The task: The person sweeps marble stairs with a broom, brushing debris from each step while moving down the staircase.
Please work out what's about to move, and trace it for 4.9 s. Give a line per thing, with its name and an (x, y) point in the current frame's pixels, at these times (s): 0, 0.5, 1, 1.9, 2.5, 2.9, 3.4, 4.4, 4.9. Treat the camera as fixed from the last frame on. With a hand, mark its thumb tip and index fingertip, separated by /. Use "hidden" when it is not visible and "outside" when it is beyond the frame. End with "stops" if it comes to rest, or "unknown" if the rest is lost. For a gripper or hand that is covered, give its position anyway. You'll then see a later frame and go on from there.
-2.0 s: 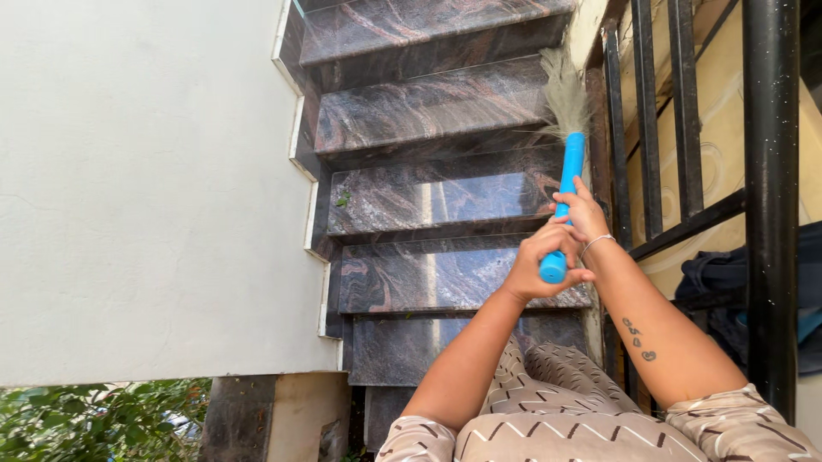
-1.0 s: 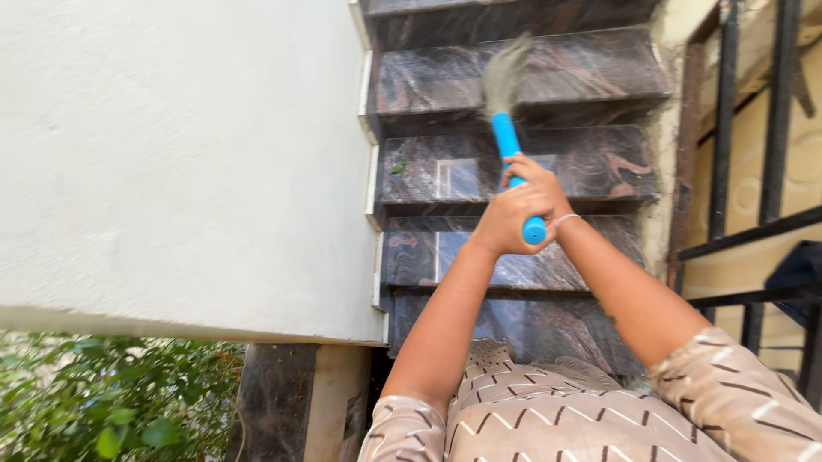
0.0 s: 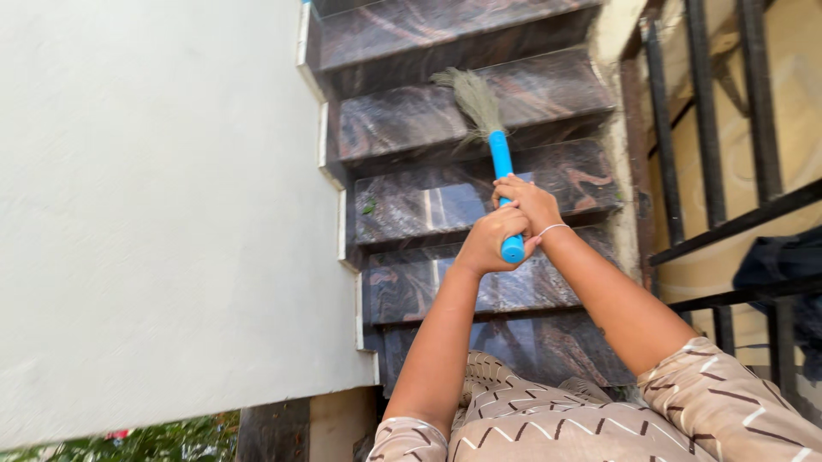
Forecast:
grass broom with blue handle: (500, 151) (549, 138) (421, 170) (569, 148) (371, 190) (393, 191) (553, 158) (388, 183) (518, 148)
left hand: (537, 241)/(521, 239) (548, 228)/(535, 228) (483, 241)/(471, 242) (558, 238)/(544, 232) (417, 264)/(400, 266) (449, 259)/(429, 257) (575, 252)/(559, 243) (459, 254)/(441, 256) (556, 248)/(541, 239)
right hand: (505, 202)/(499, 203) (520, 193)/(519, 190) (437, 224)/(435, 219) (539, 204)/(538, 198) (388, 237)/(386, 232) (412, 234)/(412, 231) (543, 212)/(542, 209) (414, 235)/(410, 234) (513, 210)/(512, 209)

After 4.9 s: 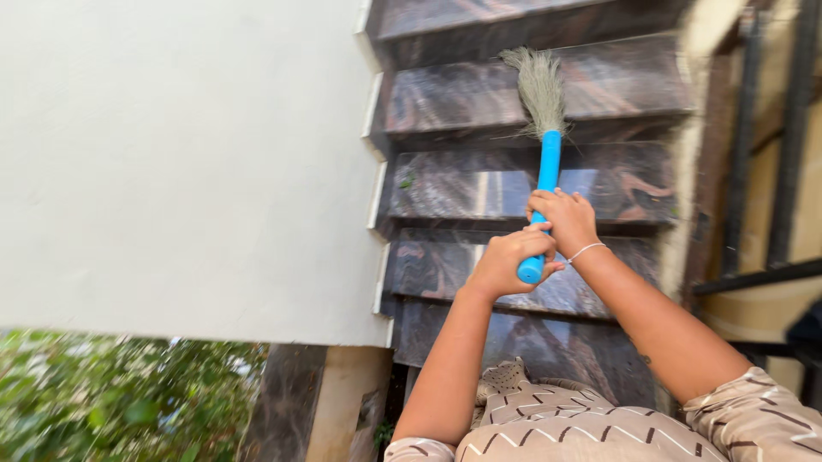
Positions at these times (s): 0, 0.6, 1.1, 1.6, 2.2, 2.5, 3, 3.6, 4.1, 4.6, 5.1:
grass broom with blue handle: (550, 154) (647, 164) (563, 146) (629, 159) (628, 181) (505, 178) (683, 184) (406, 186) (448, 157) (406, 162) (423, 142)
left hand: (562, 267)/(548, 255) (617, 276)/(600, 263) (451, 221)/(455, 221) (608, 279)/(598, 249) (510, 236)/(511, 226) (507, 243)/(507, 234) (478, 250)/(479, 243) (428, 262)/(426, 254) (498, 267)/(467, 219) (458, 232)/(445, 229) (463, 217)/(448, 225)
right hand: (536, 216)/(535, 215) (602, 227)/(597, 219) (590, 250)/(596, 212) (606, 222)/(578, 225) (613, 282)/(646, 250) (537, 296)/(551, 253) (659, 269)/(673, 242) (465, 242)/(454, 215) (541, 222)/(513, 191) (451, 189)/(437, 179) (441, 191)/(436, 184)

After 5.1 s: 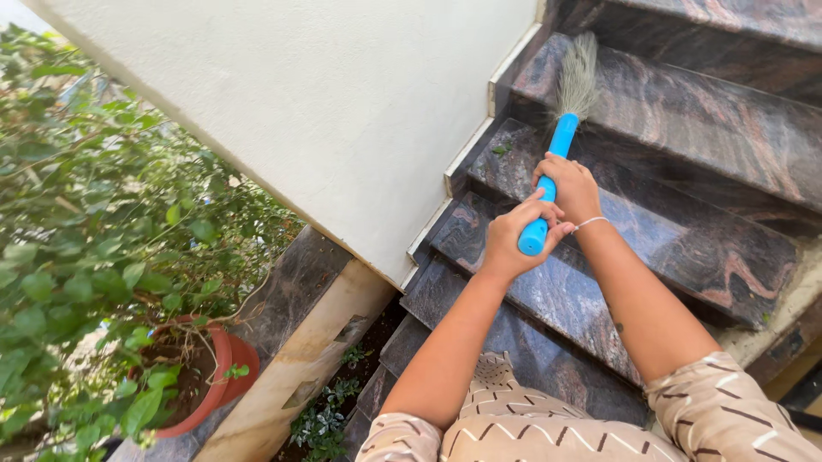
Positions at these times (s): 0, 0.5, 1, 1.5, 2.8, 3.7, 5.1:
grass broom with blue handle: (563, 135) (669, 192) (642, 176) (492, 137) (605, 159) (745, 244) (632, 232)
left hand: (569, 225)/(549, 224) (592, 246)/(575, 244) (585, 236)/(571, 226) (507, 242)/(482, 220) (588, 257)/(590, 248) (620, 314)/(629, 308) (533, 267)/(538, 267)
right hand: (541, 191)/(540, 183) (597, 228)/(608, 219) (600, 211)/(603, 204) (490, 190)/(488, 185) (571, 217)/(567, 210) (644, 276)/(641, 272) (585, 290)/(607, 256)

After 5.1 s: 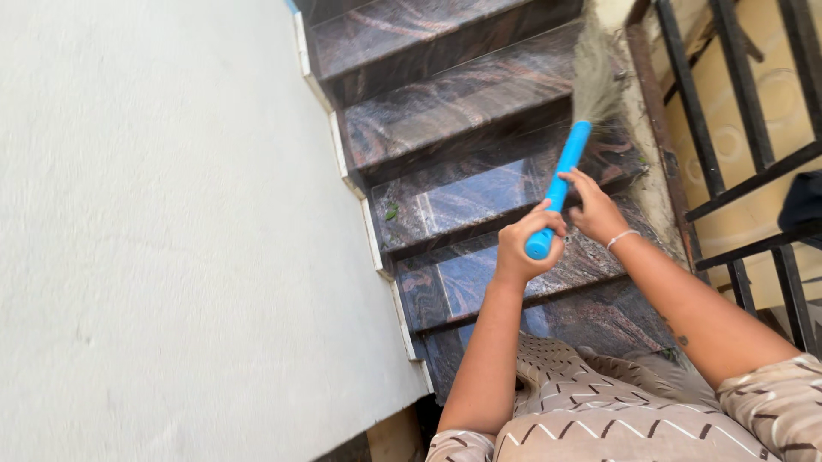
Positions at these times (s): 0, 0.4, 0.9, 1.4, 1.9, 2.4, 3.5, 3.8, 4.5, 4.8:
grass broom with blue handle: (574, 145) (581, 122) (602, 80) (493, 147) (576, 102) (531, 123) (570, 122) (596, 112) (599, 15) outside
left hand: (556, 234)/(560, 229) (573, 200)/(573, 196) (560, 188)/(564, 164) (552, 178)/(556, 163) (537, 204)/(540, 189) (553, 211)/(557, 197) (494, 241)/(496, 229) (523, 226)/(523, 212) (582, 188)/(579, 166) (559, 215)/(556, 196)
right hand: (574, 211)/(563, 175) (577, 169)/(549, 182) (582, 146)/(593, 127) (572, 208)/(551, 176) (571, 154)/(576, 145) (592, 192)/(583, 160) (603, 185)/(598, 166) (600, 154)/(577, 170) (665, 85)/(648, 59) (584, 41)/(582, 38)

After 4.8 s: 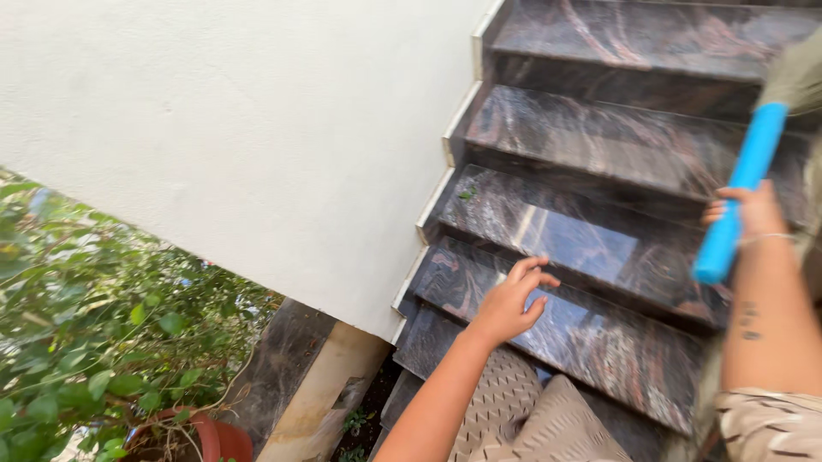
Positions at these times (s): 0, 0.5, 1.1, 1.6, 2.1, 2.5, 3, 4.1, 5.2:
grass broom with blue handle: (760, 141) (527, 180) (689, 251) (593, 221) (429, 189) (571, 228) (667, 241) (724, 248) (434, 183)
left hand: (544, 302)/(553, 285) (546, 304)/(556, 279) (686, 418)/(679, 393) (554, 280)/(546, 283) (435, 265)/(422, 274) (520, 307)/(505, 305) (604, 321)/(590, 317) (679, 342)/(664, 334) (458, 260)/(444, 265)
right hand: (726, 181)/(728, 177) (587, 260)/(582, 227) (686, 310)/(677, 308) (565, 253)/(563, 242) (437, 230)/(433, 228) (539, 265)/(538, 257) (616, 281)/(612, 272) (665, 285)/(662, 277) (449, 225)/(447, 224)

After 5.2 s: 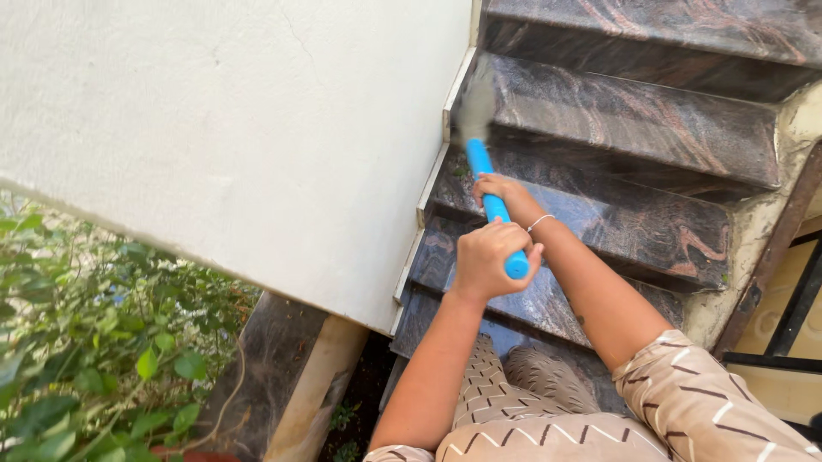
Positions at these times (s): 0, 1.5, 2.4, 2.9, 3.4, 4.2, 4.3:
grass broom with blue handle: (479, 159) (499, 160) (739, 198) (708, 194) (537, 171) (755, 209) (765, 227)
left hand: (536, 245)/(522, 252) (520, 272)/(499, 276) (717, 313)/(695, 305) (708, 313)/(688, 309) (615, 279)/(600, 281) (723, 333)/(707, 322) (712, 343)/(694, 330)
right hand: (483, 203)/(482, 202) (475, 212)/(474, 208) (663, 236)/(667, 228) (644, 235)/(645, 228) (516, 219)/(516, 218) (690, 248)/(688, 246) (691, 259)/(693, 257)

